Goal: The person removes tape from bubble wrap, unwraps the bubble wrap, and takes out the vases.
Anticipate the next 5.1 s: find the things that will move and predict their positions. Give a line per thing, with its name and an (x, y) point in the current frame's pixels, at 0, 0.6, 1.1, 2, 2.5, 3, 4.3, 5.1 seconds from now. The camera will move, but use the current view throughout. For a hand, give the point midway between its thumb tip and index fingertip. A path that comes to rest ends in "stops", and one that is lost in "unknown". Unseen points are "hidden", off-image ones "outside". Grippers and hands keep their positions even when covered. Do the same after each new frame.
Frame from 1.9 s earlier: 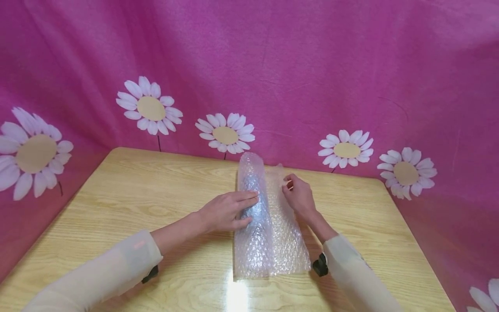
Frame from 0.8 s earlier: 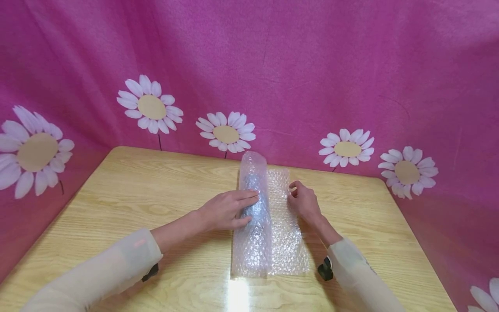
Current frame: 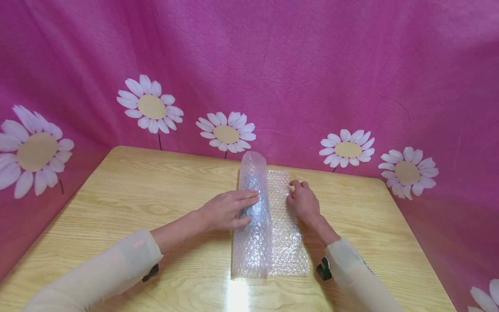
clear bubble wrap sheet: (266, 224) (266, 224) (266, 224) (265, 223) (264, 223) (262, 223) (260, 223) (255, 223)
pale blue ceramic vase: (253, 202) (253, 202) (253, 202) (253, 203) (252, 203) (249, 204) (245, 203) (238, 204)
right hand: (291, 188) (287, 188) (278, 187) (266, 192) (263, 191) (257, 191) (256, 192) (250, 192)

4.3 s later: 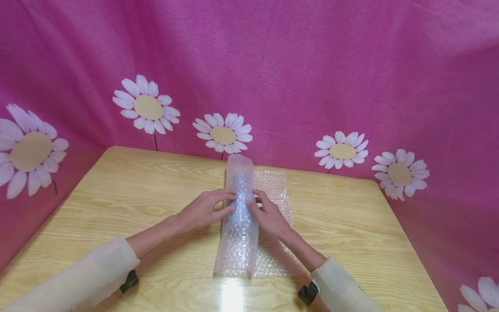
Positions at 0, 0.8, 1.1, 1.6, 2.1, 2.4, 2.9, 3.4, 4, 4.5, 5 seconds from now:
clear bubble wrap sheet: (256, 224) (251, 224) (250, 224) (250, 224) (249, 223) (247, 222) (246, 222) (246, 223) (244, 222) (242, 220) (238, 219)
pale blue ceramic vase: (241, 204) (235, 205) (233, 204) (233, 204) (230, 204) (226, 204) (225, 204) (225, 205) (220, 205) (214, 205) (209, 204)
left hand: (240, 201) (228, 202) (228, 202) (227, 203) (224, 203) (219, 204) (219, 204) (223, 195) (220, 196) (213, 196) (203, 196)
right hand: (252, 193) (247, 192) (246, 194) (246, 194) (242, 193) (234, 193) (235, 191) (237, 191) (228, 191) (218, 190) (209, 189)

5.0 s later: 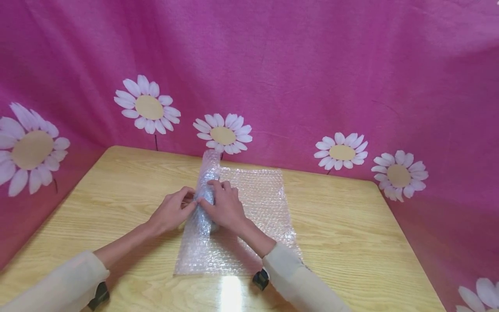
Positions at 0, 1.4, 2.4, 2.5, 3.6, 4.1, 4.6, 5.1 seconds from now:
left hand: (202, 196) (213, 193) (212, 194) (212, 194) (212, 194) (213, 194) (219, 192) (216, 190)
right hand: (209, 189) (213, 189) (236, 211) (237, 211) (253, 229) unknown

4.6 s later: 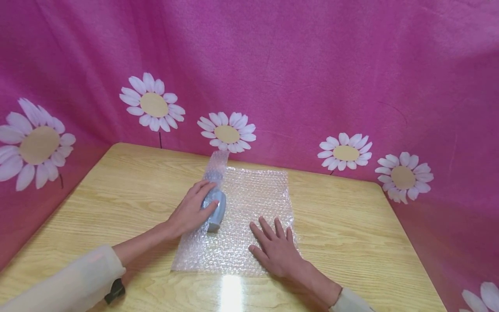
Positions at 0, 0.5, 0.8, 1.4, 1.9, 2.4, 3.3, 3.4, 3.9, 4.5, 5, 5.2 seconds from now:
clear bubble wrap sheet: (239, 218) (238, 218) (238, 218) (236, 217) (235, 217) (232, 216) (229, 216) (230, 216) (228, 216) (225, 215) stops
left hand: (222, 191) (220, 188) (217, 185) (206, 182) (198, 182) (192, 179) (186, 180) (186, 181) (188, 183) (185, 184) (189, 191) (190, 192)

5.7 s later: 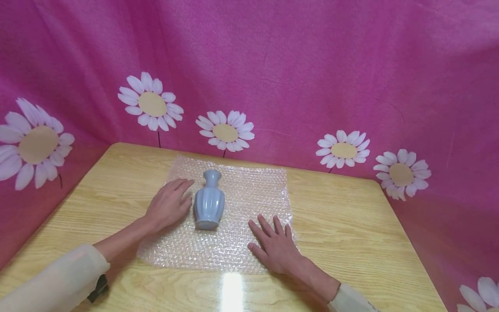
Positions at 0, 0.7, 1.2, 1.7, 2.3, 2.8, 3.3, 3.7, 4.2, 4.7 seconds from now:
left hand: (198, 186) (202, 183) (209, 186) (217, 189) (221, 193) (224, 196) (223, 196) (221, 196) (223, 200) (224, 203)

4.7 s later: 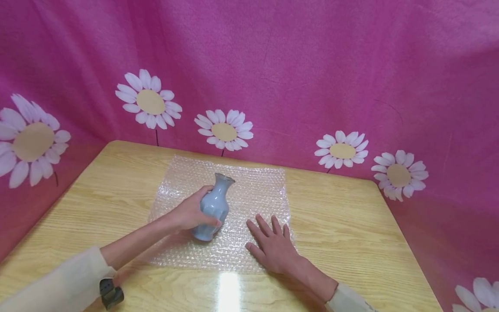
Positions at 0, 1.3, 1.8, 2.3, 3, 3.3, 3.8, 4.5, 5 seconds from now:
pale blue ceramic vase: (214, 207) (188, 177) (173, 170) (164, 166) (157, 161) (155, 159) (149, 157) (144, 155) (142, 155)
left hand: (223, 203) (197, 174) (181, 167) (173, 163) (166, 158) (164, 156) (157, 155) (152, 153) (151, 152)

